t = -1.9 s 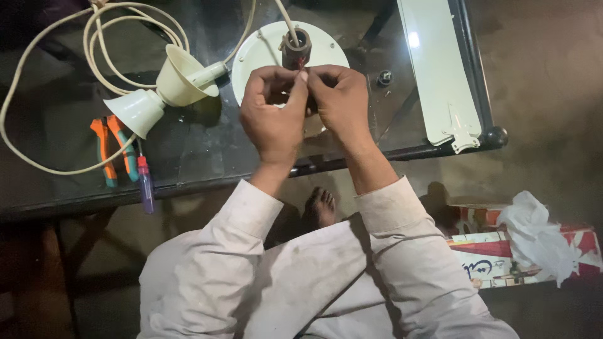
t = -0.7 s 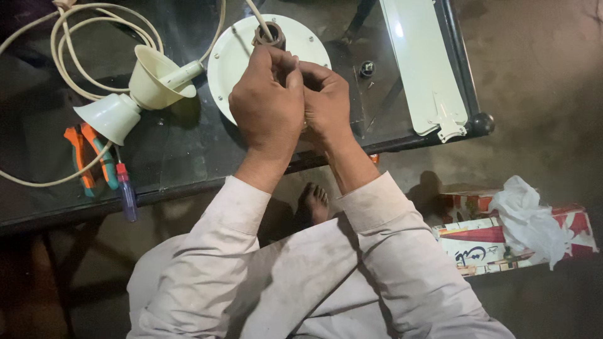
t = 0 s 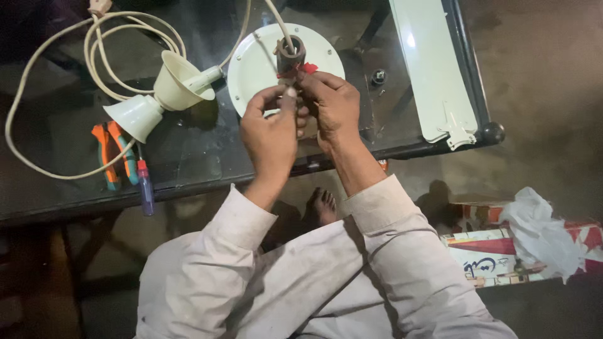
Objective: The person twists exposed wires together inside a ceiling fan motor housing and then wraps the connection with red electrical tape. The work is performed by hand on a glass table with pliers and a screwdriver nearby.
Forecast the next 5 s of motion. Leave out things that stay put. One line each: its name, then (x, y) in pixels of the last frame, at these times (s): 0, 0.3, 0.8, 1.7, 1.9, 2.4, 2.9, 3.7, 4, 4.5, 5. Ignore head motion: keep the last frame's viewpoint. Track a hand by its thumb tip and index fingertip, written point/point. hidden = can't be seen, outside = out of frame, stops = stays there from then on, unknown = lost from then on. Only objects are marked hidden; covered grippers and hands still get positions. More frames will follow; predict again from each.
left hand: (291, 93)/(287, 92) (301, 87)/(293, 84) (298, 84)/(289, 75) (298, 85)/(299, 78) (299, 87)/(298, 78) (298, 87)/(292, 79) (277, 85)/(290, 79) (291, 75)/(288, 71) (294, 77)/(289, 70) (292, 100)/(297, 78) (299, 85)/(289, 77)
right hand: (302, 76)/(299, 80) (307, 73)/(299, 80) (309, 72)/(305, 80) (309, 72)/(304, 83) (307, 66)/(319, 75) (300, 71)/(307, 73) (301, 67)/(302, 82) (301, 73)/(297, 74) stops

